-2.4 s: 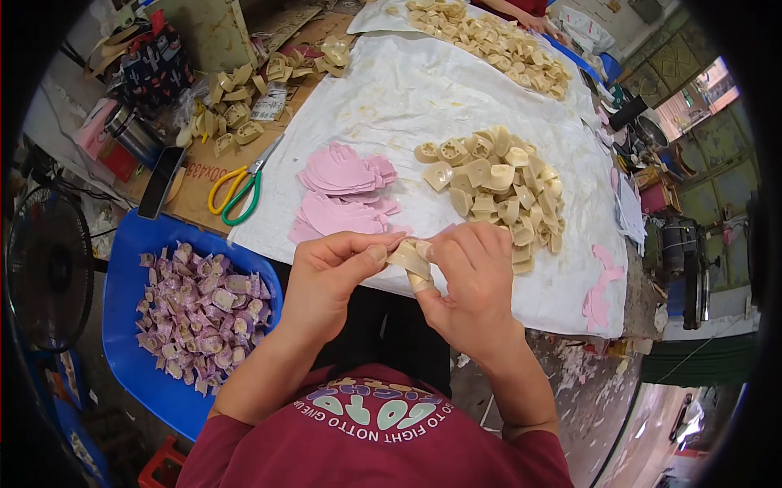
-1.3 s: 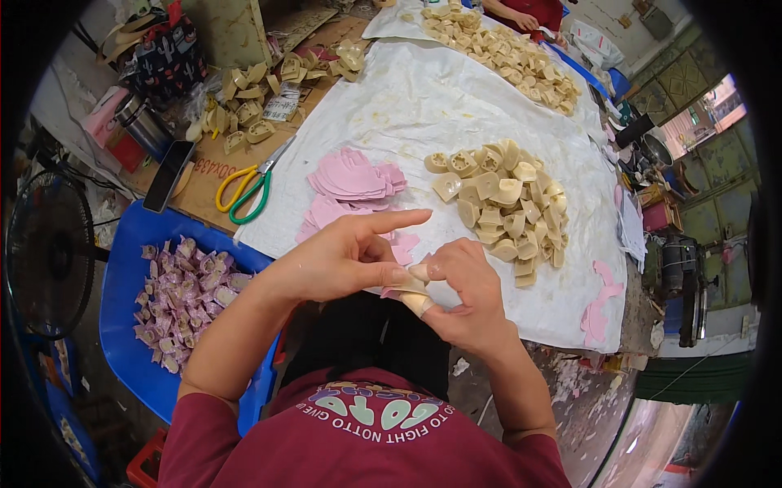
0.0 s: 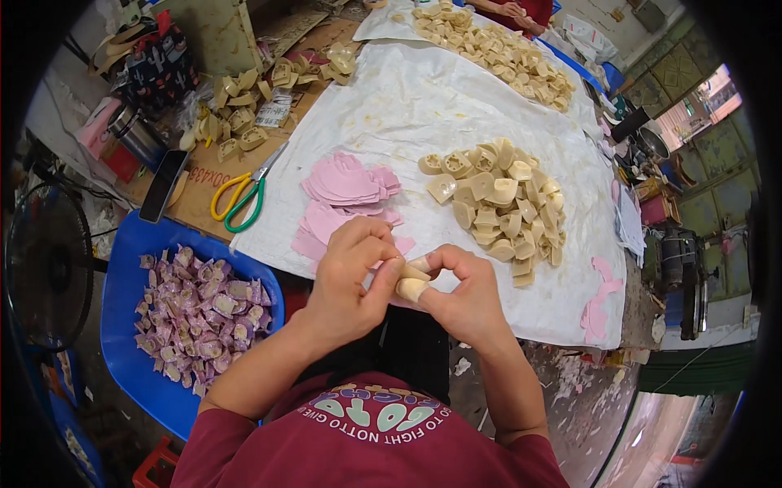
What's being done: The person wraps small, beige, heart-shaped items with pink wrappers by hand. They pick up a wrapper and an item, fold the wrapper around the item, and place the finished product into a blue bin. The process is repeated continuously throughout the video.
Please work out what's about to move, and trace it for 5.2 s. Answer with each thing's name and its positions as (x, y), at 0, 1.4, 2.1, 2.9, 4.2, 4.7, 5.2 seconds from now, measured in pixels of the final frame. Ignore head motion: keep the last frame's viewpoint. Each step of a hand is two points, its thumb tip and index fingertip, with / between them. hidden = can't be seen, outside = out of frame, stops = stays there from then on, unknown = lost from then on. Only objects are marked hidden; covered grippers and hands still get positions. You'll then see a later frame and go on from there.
beige plastic piece: (409, 273) (408, 268) (403, 295) (406, 287) (393, 260) (412, 268) (417, 279)
pink glitter wrapper: hidden (398, 260) (412, 291) (401, 275) (388, 248) (409, 267) (420, 288)
left hand: (399, 264)/(396, 262) (398, 281)/(404, 273) (404, 281)/(396, 272) (403, 279)/(396, 270) (395, 246)/(392, 211) (409, 279)/(398, 214) (401, 289)/(439, 228)
right hand: (411, 287)/(422, 275) (446, 286)/(439, 263) (430, 293)/(420, 276) (417, 275)/(419, 270) (392, 287)/(394, 242) (422, 286)/(410, 236) (438, 259)/(418, 251)

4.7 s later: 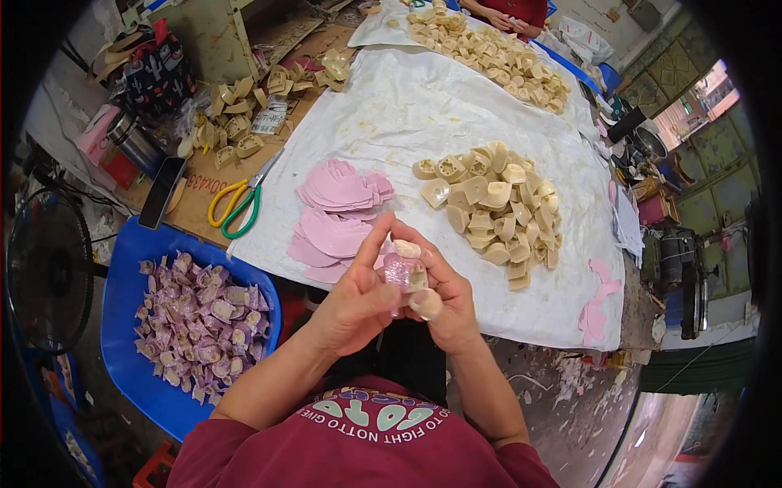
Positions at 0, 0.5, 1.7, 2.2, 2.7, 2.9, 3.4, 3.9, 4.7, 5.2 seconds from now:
beige plastic piece: (404, 273) (410, 284) (411, 272) (412, 272) (418, 268) (407, 289) (405, 283) (402, 276) (396, 278) (404, 267)
pink glitter wrapper: (401, 272) (413, 293) (408, 262) (409, 261) (416, 260) (410, 282) (406, 278) (402, 274) (396, 277) (398, 257)
left hand: (399, 284)/(391, 219) (395, 294)/(430, 233) (423, 288)/(399, 259) (417, 284)/(405, 261) (408, 279)/(411, 233) (400, 271)/(418, 263) (405, 272)/(409, 276) (400, 287)/(403, 261) (402, 295)/(398, 277) (398, 272)/(405, 245)
right hand: (414, 291)/(403, 241) (431, 264)/(411, 256) (434, 259)/(424, 241) (428, 271)/(418, 244) (422, 276)/(403, 287) (411, 291)/(399, 307) (413, 293)/(391, 307) (436, 269)/(415, 296) (420, 279)/(414, 284) (415, 281)/(408, 280)

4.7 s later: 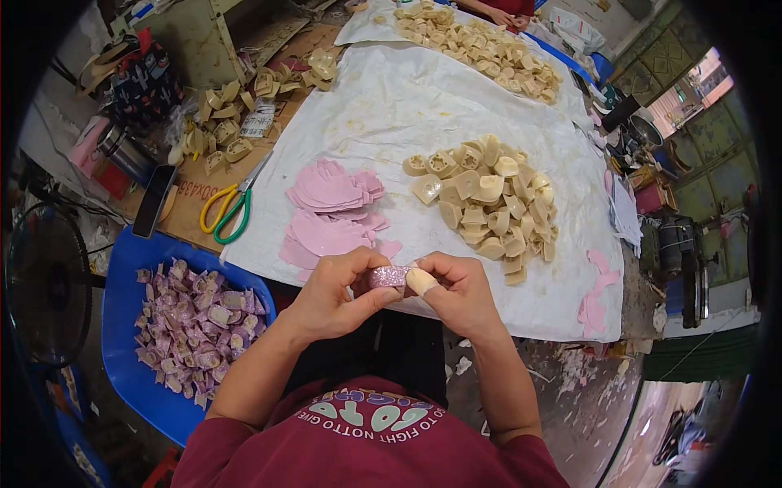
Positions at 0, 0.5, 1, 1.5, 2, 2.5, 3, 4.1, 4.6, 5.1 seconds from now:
pink glitter wrapper: (389, 277) (390, 256) (379, 280) hidden hidden hidden hidden hidden hidden hidden
pink glitter wrapper: hidden hidden hidden (322, 234) (312, 236) (319, 236) (359, 236) (334, 250) (231, 225) (322, 222)
pink glitter wrapper: hidden hidden hidden hidden hidden hidden hidden (380, 255) (333, 237) (380, 254)
left hand: (395, 295)/(391, 277) (390, 271)/(396, 244) (393, 300)/(399, 257) (211, 275)/(184, 247) (305, 281)/(297, 263) (312, 281)/(307, 262) (362, 249)/(371, 243) (325, 270)/(330, 257) (207, 219)/(224, 206) (296, 212)/(319, 202)
right hand: (413, 278)/(408, 283) (409, 280)/(401, 279) (408, 284)/(394, 284) (340, 254)/(343, 241) (335, 248)/(338, 243) (341, 240)/(346, 238) (394, 249)/(392, 241) (415, 229)/(399, 211) (367, 257)/(352, 239) (450, 188)/(445, 173)

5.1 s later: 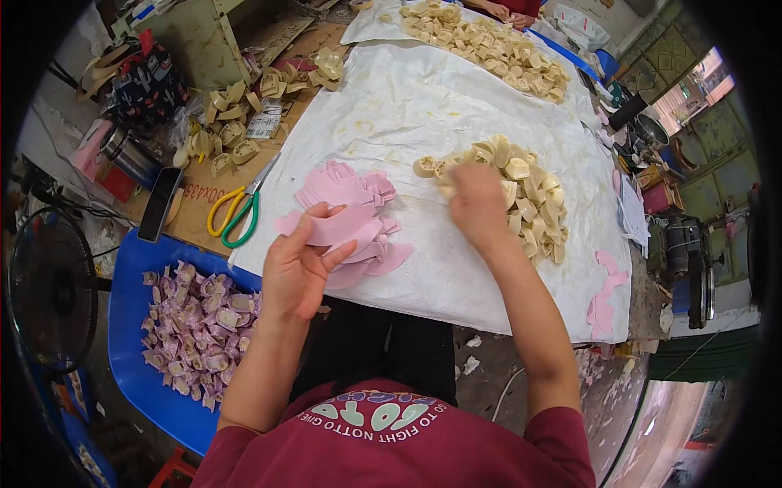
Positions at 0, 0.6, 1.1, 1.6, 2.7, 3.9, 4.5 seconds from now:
beige plastic piece: (447, 188) (407, 294) (407, 287) (407, 271) (400, 277) (403, 296) (410, 270)
pink glitter wrapper: (330, 227) (388, 256) (380, 255) (398, 252) (386, 288) (430, 273) (398, 265)
left hand: (304, 217)/(327, 206) (368, 252)/(400, 235) (368, 255)/(403, 235) (378, 256)/(395, 254) (394, 265)/(402, 248) (390, 310)/(388, 299) (398, 285)/(406, 278)
right hand: (458, 189)/(453, 174) (415, 300)/(429, 277) (412, 293)/(431, 275) (426, 287)/(429, 269) (412, 286)/(413, 268) (441, 283)/(431, 243) (427, 288)/(422, 261)

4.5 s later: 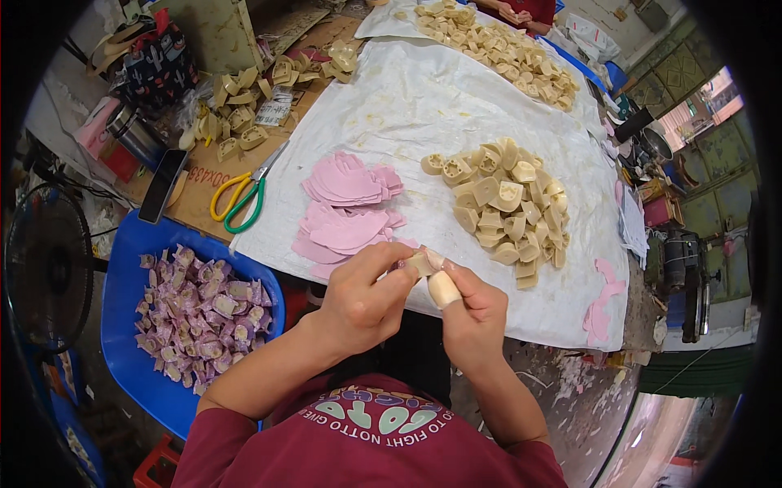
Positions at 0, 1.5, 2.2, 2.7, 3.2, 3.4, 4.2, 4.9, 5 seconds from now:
beige plastic piece: (419, 264) (423, 250) (400, 268) (402, 265) (412, 271) (414, 272) (413, 276) (416, 260) (415, 257)
pink glitter wrapper: (407, 259) (409, 245) (402, 247) (397, 249) (404, 269) (411, 269) (408, 291) (415, 249) (416, 245)
left hand: (404, 279)/(414, 272) (401, 249)/(418, 243) (393, 235)/(391, 205) (395, 241)/(396, 211) (408, 282)/(392, 207) (417, 294)/(390, 200) (407, 292)/(414, 256) (431, 272)/(405, 247) (429, 266)/(403, 241)
right hand: (433, 283)/(430, 256) (438, 265)/(443, 257) (404, 257)/(404, 221) (399, 285)/(398, 240) (415, 283)/(409, 234) (422, 276)/(410, 236) (433, 267)/(427, 252) (438, 256)/(426, 236) (433, 254)/(428, 230)

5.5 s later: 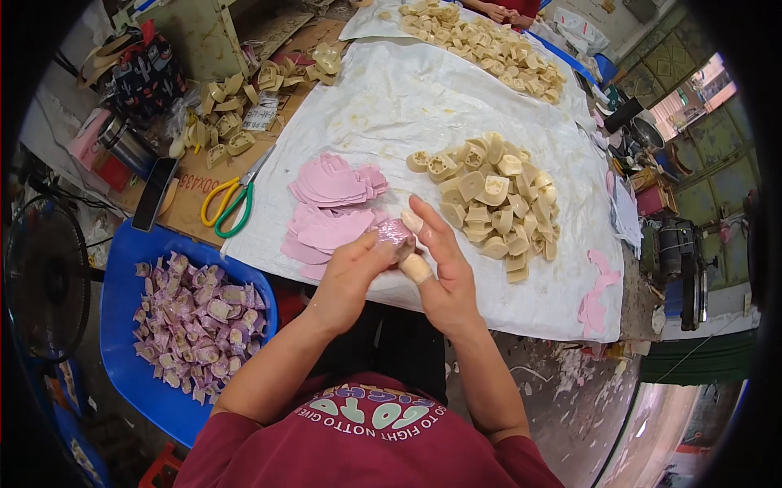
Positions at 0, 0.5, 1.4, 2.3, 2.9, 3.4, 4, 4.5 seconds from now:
beige plastic piece: (395, 238) (335, 271) hidden hidden hidden hidden hidden hidden
pink glitter wrapper: (392, 233) (336, 267) hidden hidden hidden hidden hidden hidden
pink glitter wrapper: hidden hidden (325, 230) (365, 243) (400, 201) (385, 229) (377, 236) (409, 237)
beige plastic piece: hidden hidden hidden (450, 203) (436, 207) (403, 268) (411, 269) (416, 256)
left hand: (391, 246)/(409, 233) (310, 252)/(330, 274) (325, 250)/(313, 215) (349, 227)/(363, 217) (385, 191)/(405, 187) (363, 215)/(388, 206) (373, 232)/(407, 218) (388, 240)/(404, 235)
right hand: (408, 259)/(409, 219) (362, 294)/(357, 253) (339, 243)/(341, 234) (464, 189)/(464, 169) (436, 229)/(449, 202) (414, 275)/(429, 247) (418, 277)/(436, 259) (436, 275)/(443, 257)

